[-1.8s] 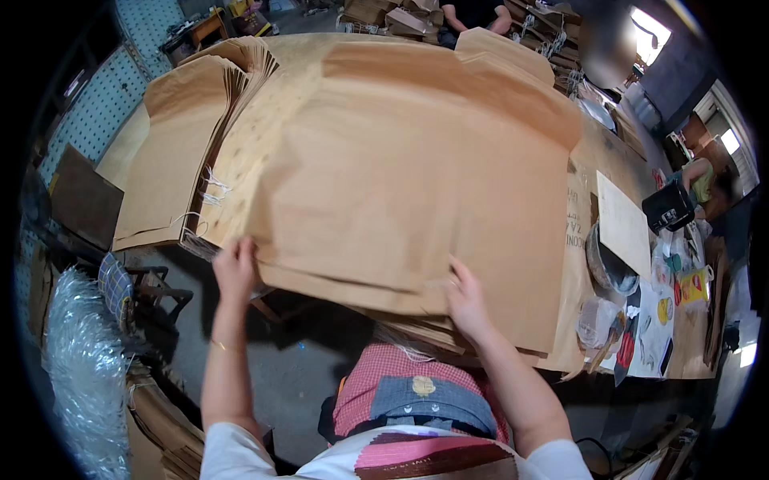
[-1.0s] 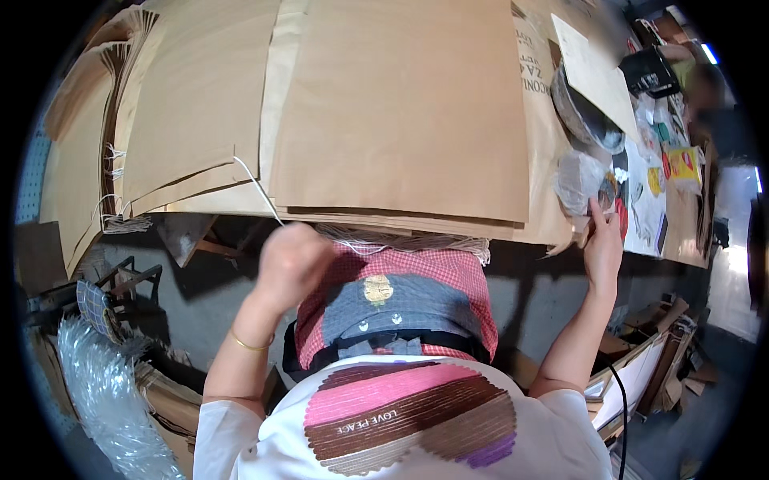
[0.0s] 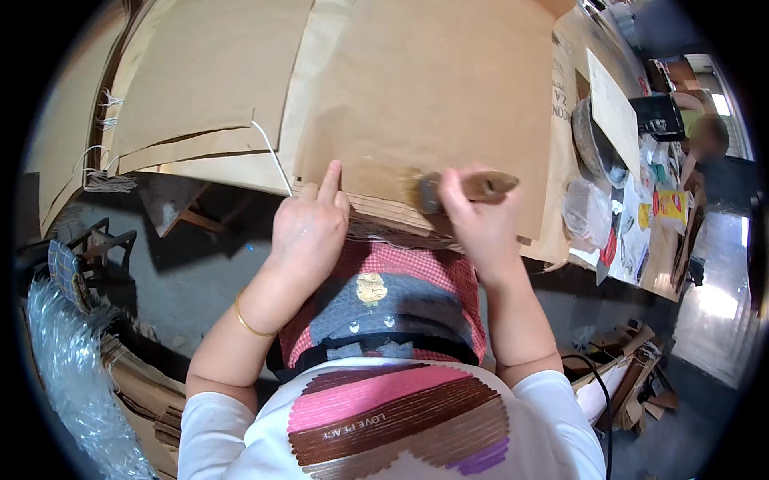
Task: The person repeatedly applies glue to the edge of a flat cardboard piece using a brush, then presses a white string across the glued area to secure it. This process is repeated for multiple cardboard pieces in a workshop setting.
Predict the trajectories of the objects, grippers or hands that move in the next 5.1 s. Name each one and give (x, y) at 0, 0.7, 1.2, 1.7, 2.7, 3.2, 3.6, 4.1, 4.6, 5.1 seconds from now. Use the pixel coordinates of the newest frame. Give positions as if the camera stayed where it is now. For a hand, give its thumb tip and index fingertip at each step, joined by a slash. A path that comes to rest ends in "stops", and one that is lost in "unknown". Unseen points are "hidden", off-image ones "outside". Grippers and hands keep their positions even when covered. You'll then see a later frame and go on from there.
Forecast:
brown paper bag: (433, 94) (433, 94) (433, 94) (433, 94) (433, 94) (437, 96) (431, 79) (439, 94) (450, 66) (400, 28)
wooden-handled glue brush: (463, 188) (633, 219) (602, 234) stops
white string: hidden hidden (407, 316) (422, 277) (443, 186) (447, 192) hidden hidden hidden hidden
left hand: (322, 216)/(325, 205) (317, 211)/(314, 211) (374, 290)/(374, 286) (336, 282)/(344, 279) (323, 166)/(320, 160) (333, 189)/(350, 175) (338, 169)/(329, 162) (393, 222)/(371, 142) (303, 160)/(290, 139) (236, 140)/(235, 142)
right hand: (449, 174)/(449, 184) (634, 224)/(634, 218) (432, 320)/(427, 313) (467, 300)/(462, 292) (517, 216)/(521, 215) (520, 214)/(535, 217) (508, 198)/(511, 200) (429, 217)/(467, 170) (545, 229)/(550, 204) (486, 184)/(482, 167)

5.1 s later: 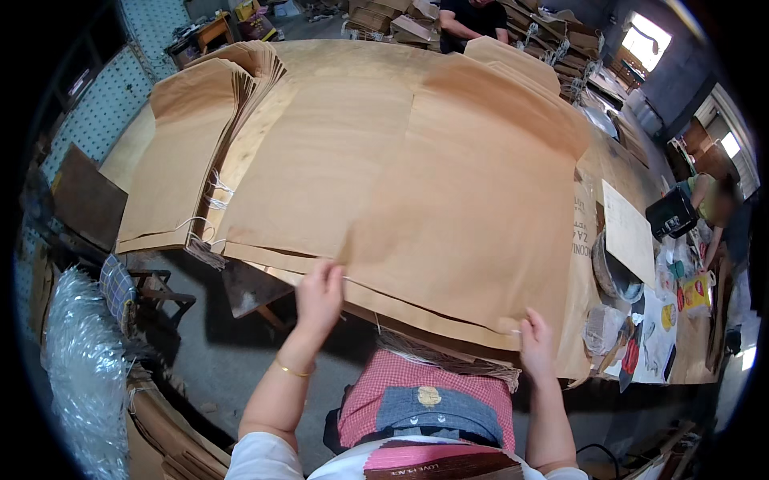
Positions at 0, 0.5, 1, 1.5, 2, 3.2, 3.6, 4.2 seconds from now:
brown paper bag: (463, 198) (324, 170) (345, 174) stops
wooden-handled glue brush: (618, 342) (618, 342) (615, 347) (563, 357) (499, 316) (615, 339) stops
white string: hidden hidden hidden (446, 369) hidden hidden (485, 388) (487, 322)
left hand: (338, 268)/(335, 268) (220, 222)/(210, 220) (413, 372)/(410, 371) (409, 374)/(409, 372) (399, 340)/(401, 330) (397, 331)/(393, 331) (438, 400)/(433, 399) (403, 294)/(402, 292)
right hand: (520, 320)/(519, 307) (376, 295)/(371, 279) (609, 369)/(613, 345) (563, 349)/(568, 347) (496, 304)/(498, 315) (623, 335)/(623, 327) (517, 386)/(517, 364) (542, 338)/(543, 338)

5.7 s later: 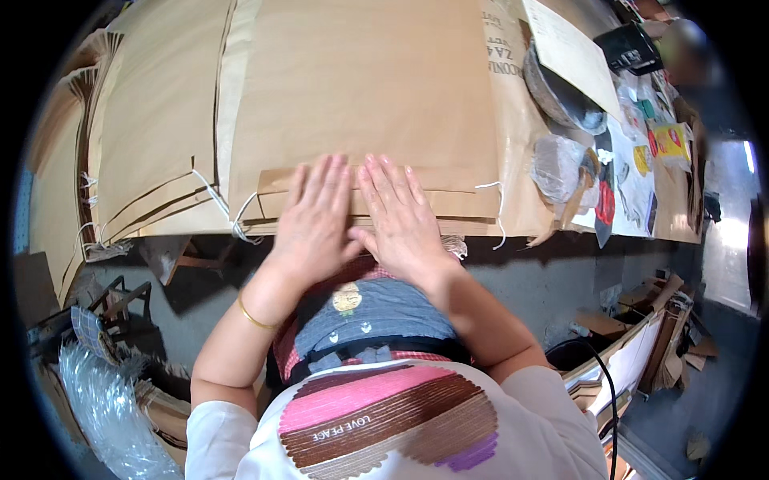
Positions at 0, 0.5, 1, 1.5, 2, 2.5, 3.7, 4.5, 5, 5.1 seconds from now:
brown paper bag: (367, 98) (363, 71) (235, 67) (164, 101) (160, 96) stops
brown paper bag: hidden hidden (417, 43) (417, 43) (378, 71) (372, 80) stops
wooden-handled glue brush: (579, 190) (579, 190) (579, 190) (579, 190) (575, 195) (600, 114) (308, 167) (485, 163) (588, 196) (589, 193)
white string: hidden hidden hidden hidden hidden hidden (327, 235) (339, 240) (352, 246) (370, 270)
left hand: (350, 230)/(331, 160) (259, 187)/(234, 155) (132, 212)/(139, 219) (142, 203)/(136, 199) (329, 202)/(329, 164) (343, 262)/(345, 249) (273, 235)/(270, 225) (271, 218)/(266, 220) (278, 258)/(274, 259) (299, 307)/(295, 303)
right hand: (378, 214)/(395, 163) (481, 190)/(494, 171) (358, 155)/(348, 133) (364, 227)/(357, 220) (579, 213)/(577, 186) (595, 104)/(594, 112) (327, 180)/(323, 162) (475, 160)/(492, 175) (586, 204)/(584, 187) (523, 225)/(525, 199)

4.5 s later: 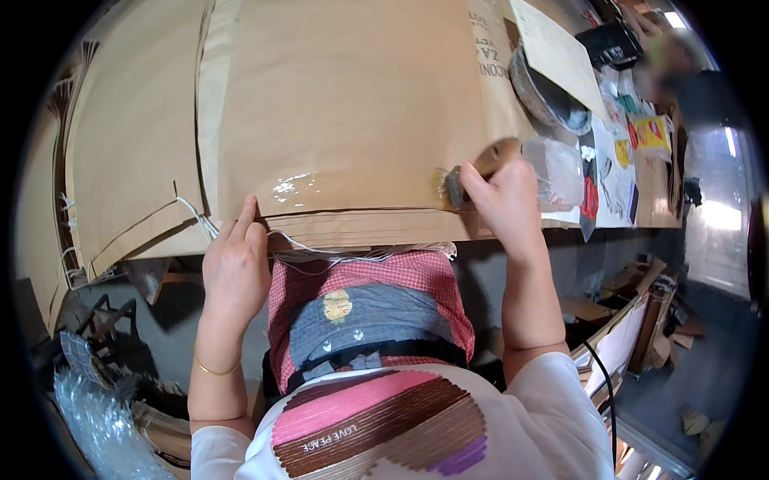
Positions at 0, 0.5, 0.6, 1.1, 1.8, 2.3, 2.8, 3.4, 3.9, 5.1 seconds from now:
brown paper bag: (351, 96) (351, 96) (351, 96) (351, 96) (351, 92) (350, 90) (356, 83) (335, 62) (121, 117) (128, 134)
wooden-handled glue brush: (477, 172) (575, 196) (576, 194) (576, 194) (576, 194) (576, 194) (576, 194) (576, 194) (576, 194) (374, 190)
white string: (330, 254) (346, 262) (369, 289) (388, 184) (381, 183) hidden hidden hidden hidden hidden
left hand: (259, 236)/(254, 239) (273, 282)/(269, 283) (304, 334)/(299, 329) (235, 198)/(237, 193) (261, 206)/(272, 189) (256, 177)/(245, 172) (288, 211)/(238, 159) (221, 226)/(225, 234) (83, 246)/(92, 252) (270, 290)/(269, 262)
right hand: (465, 167)/(481, 180) (572, 202)/(570, 186) (512, 227)/(513, 202) (492, 197)/(484, 188) (464, 185)/(478, 175) (449, 168)/(455, 164) (450, 185)/(491, 155) (476, 191)/(470, 174) (216, 183)/(213, 162) (355, 187)/(355, 183)

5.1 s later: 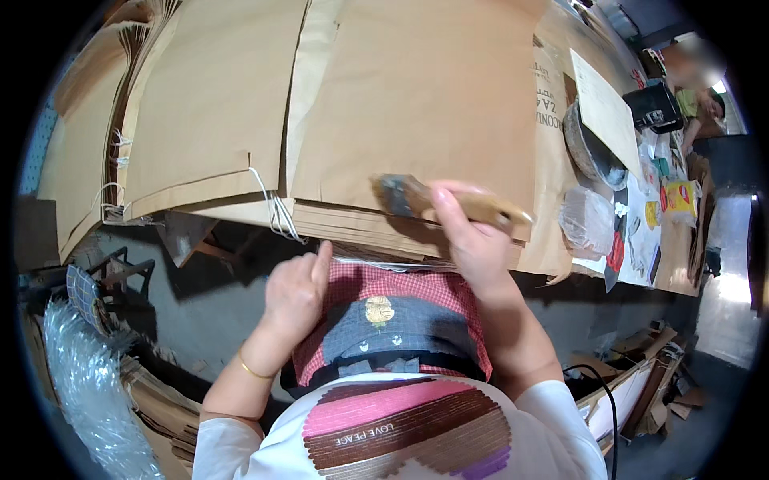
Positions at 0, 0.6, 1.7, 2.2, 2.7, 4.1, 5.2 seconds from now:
brown paper bag: (421, 102) (421, 102) (421, 102) (421, 102) (426, 105) (435, 90) (202, 77)
wooden-handled glue brush: (447, 202) (517, 211) (602, 238) stops
white string: (384, 265) (376, 253) (441, 212) (443, 203) (416, 194) hidden hidden
left hand: (317, 277)/(324, 250) (320, 227)/(324, 214) (304, 184)/(305, 180) (319, 176)/(326, 165) (334, 199)/(337, 180) (325, 183)/(317, 151) (114, 195)/(118, 199)
right hand: (433, 195)/(431, 192) (512, 199)/(518, 213) (536, 237)/(530, 228) (516, 229)/(528, 226) (500, 215)/(501, 212) (512, 215)/(525, 205) (288, 152)/(289, 139)

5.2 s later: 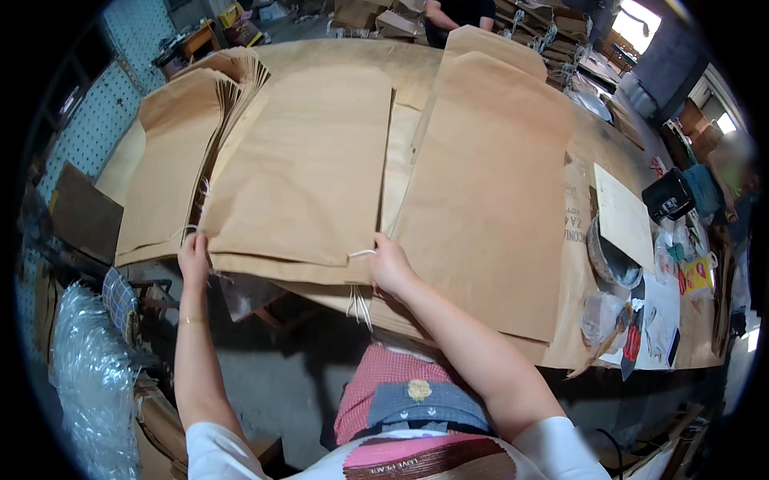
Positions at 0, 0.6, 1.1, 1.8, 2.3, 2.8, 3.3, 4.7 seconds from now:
wooden-handled glue brush: (610, 336) (618, 330) (651, 307) (642, 270) (507, 315) (455, 296) (549, 312) (619, 330)
white string: hidden hidden hidden hidden (443, 361) (426, 342) (427, 345) (480, 305)
left hand: (197, 235)/(198, 240) (352, 281)/(331, 257) (374, 296)/(370, 245) (406, 362)/(410, 354) (398, 368)/(396, 363) (390, 328)/(392, 318) (388, 322)/(388, 317) (392, 281)/(393, 276)
right hand: (369, 254)/(369, 243) (620, 349)/(624, 326) (643, 302)/(644, 306) (638, 261)/(641, 273) (502, 322)/(507, 307) (450, 301)/(453, 295) (544, 310)/(551, 320) (542, 327)/(546, 324)

